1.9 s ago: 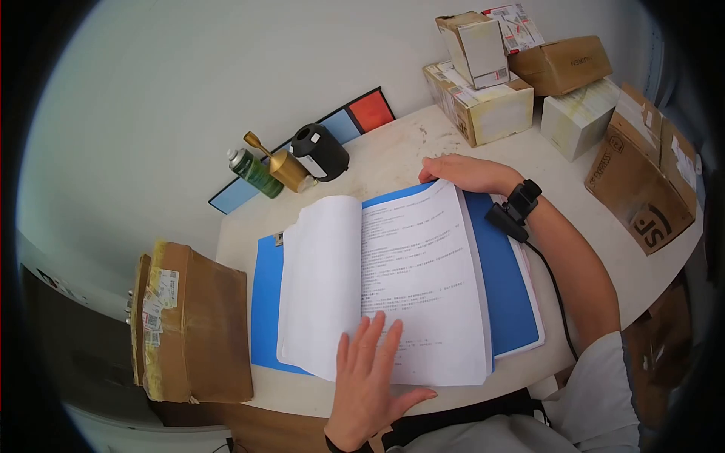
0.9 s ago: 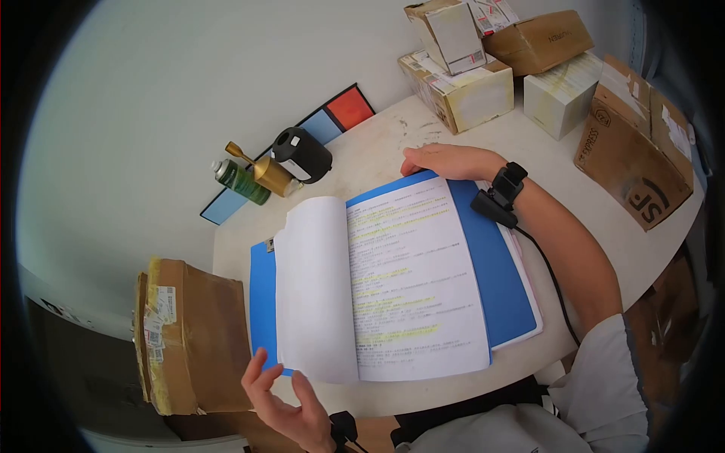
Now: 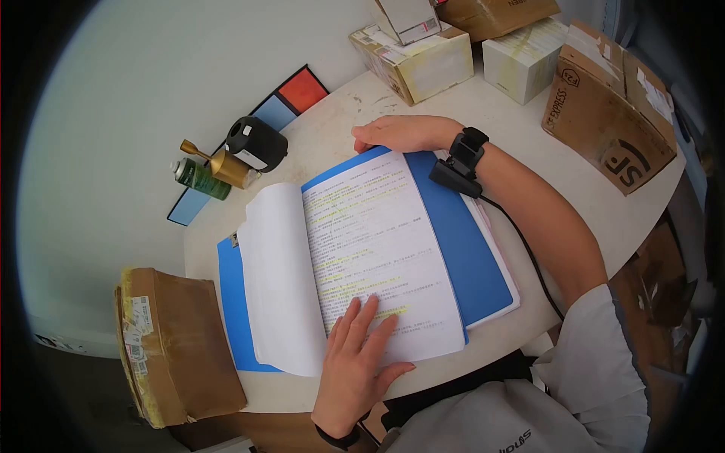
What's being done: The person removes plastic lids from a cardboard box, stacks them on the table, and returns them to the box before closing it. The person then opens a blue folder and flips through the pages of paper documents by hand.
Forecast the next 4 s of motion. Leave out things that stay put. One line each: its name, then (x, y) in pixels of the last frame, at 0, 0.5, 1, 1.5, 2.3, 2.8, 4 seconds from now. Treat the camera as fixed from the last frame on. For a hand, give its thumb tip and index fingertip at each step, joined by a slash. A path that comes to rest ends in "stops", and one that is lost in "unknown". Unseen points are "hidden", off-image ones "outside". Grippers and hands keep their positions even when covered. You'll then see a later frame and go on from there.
sheaf of printed pages: (343, 270) (339, 268) (339, 267) (340, 264) (337, 270) (335, 268) (329, 272)
left hand: (410, 366)/(394, 321) (306, 351)/(302, 353) (420, 360)/(383, 307) (298, 350)/(291, 336) (406, 358)/(395, 321) (270, 351)/(259, 339) (328, 338)/(316, 324)
right hand: (353, 133)/(365, 152) (352, 131)/(363, 151) (350, 131)/(364, 149) (350, 115)/(360, 144) (347, 127)/(364, 146) stops

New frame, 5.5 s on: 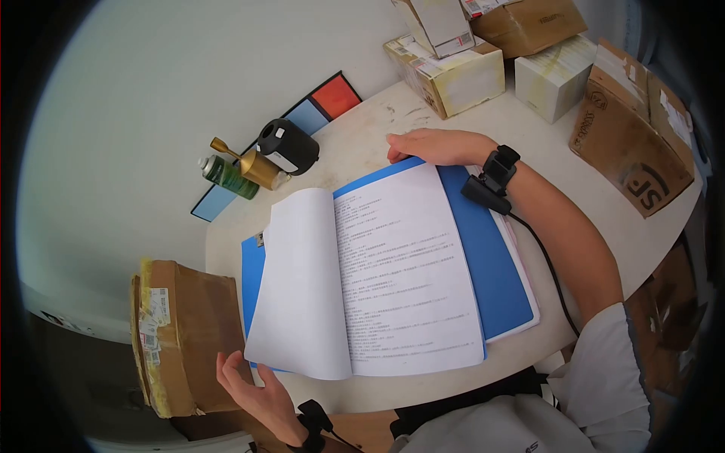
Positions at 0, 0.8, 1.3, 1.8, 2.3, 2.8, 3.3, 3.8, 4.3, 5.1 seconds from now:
left hand: (261, 364)/(242, 351) (433, 354)/(424, 327) (389, 347)/(380, 332) (400, 368)/(381, 333) (427, 361)/(421, 330) (268, 363)/(251, 353) (428, 371)/(417, 326) (425, 370)/(415, 333) (370, 348)/(363, 333) (418, 376)/(399, 325)

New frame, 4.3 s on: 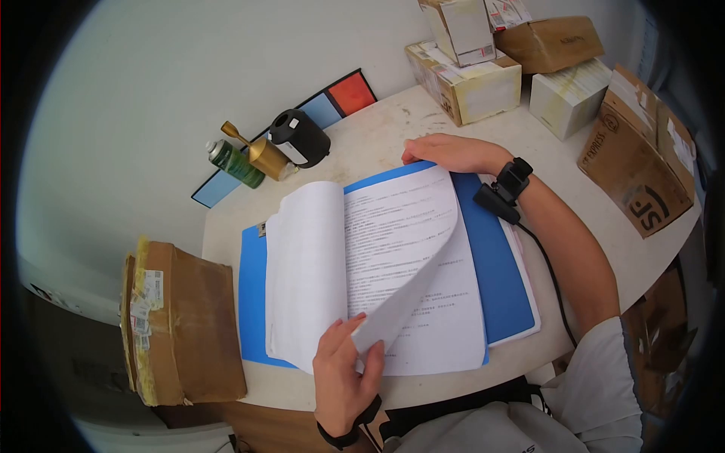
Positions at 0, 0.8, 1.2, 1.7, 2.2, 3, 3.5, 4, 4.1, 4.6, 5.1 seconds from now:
left hand: (374, 346)/(368, 331) (420, 377)/(405, 324) (397, 354)/(393, 333) (316, 366)/(290, 341) (427, 375)/(419, 324) (389, 354)/(386, 334) (404, 368)/(386, 326) (436, 375)/(433, 331) (434, 375)/(430, 333) (301, 355)/(296, 345) (434, 381)/(428, 332)

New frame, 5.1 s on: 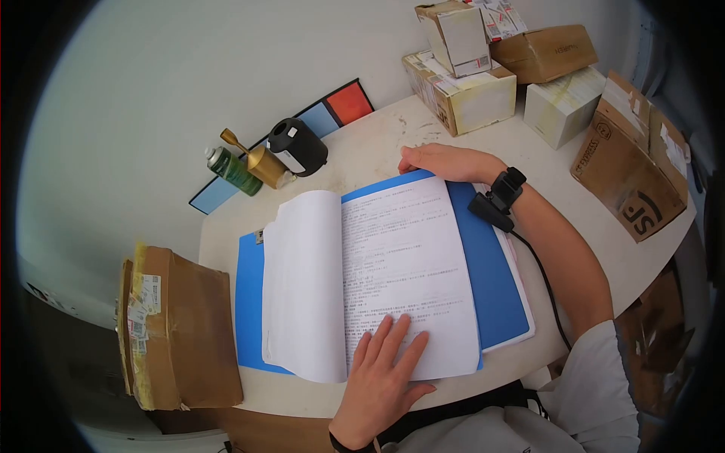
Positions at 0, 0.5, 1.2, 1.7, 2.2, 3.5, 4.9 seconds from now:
left hand: (431, 386)/(424, 337) (428, 382)/(423, 333) (356, 357)/(353, 340) (410, 387)/(396, 338) (421, 381)/(413, 335) (425, 385)/(415, 337) (435, 377)/(429, 340)

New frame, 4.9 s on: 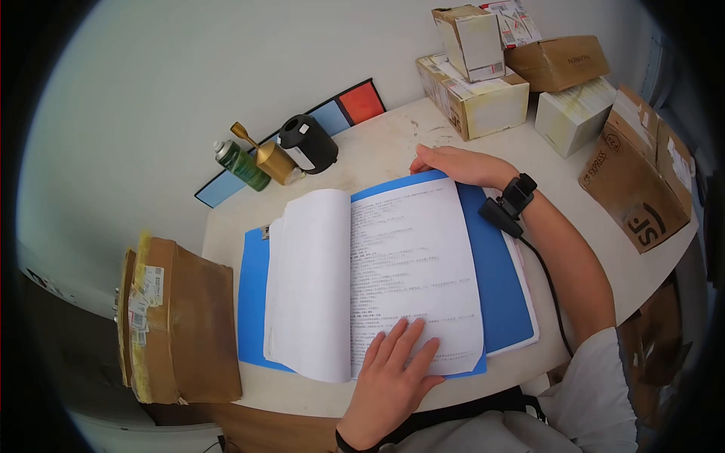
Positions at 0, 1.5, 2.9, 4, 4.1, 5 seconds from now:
bright blue clip folder: (360, 277) (270, 271) (275, 288) (408, 268) (424, 266) (372, 221)
dark blue folder with pink file: (478, 272) (478, 272) (478, 272) (478, 272) (478, 272) (309, 236)
left hand: (439, 378)/(436, 342) (264, 366)/(264, 356) (235, 322)/(237, 312) (354, 267)/(351, 265) (369, 271)/(360, 267) (289, 323)/(229, 280)
right hand: (416, 145)/(417, 171) (425, 130)/(418, 155) (418, 168)/(418, 171) (468, 159)/(497, 171) (471, 178)/(501, 203) (449, 197)/(423, 116)

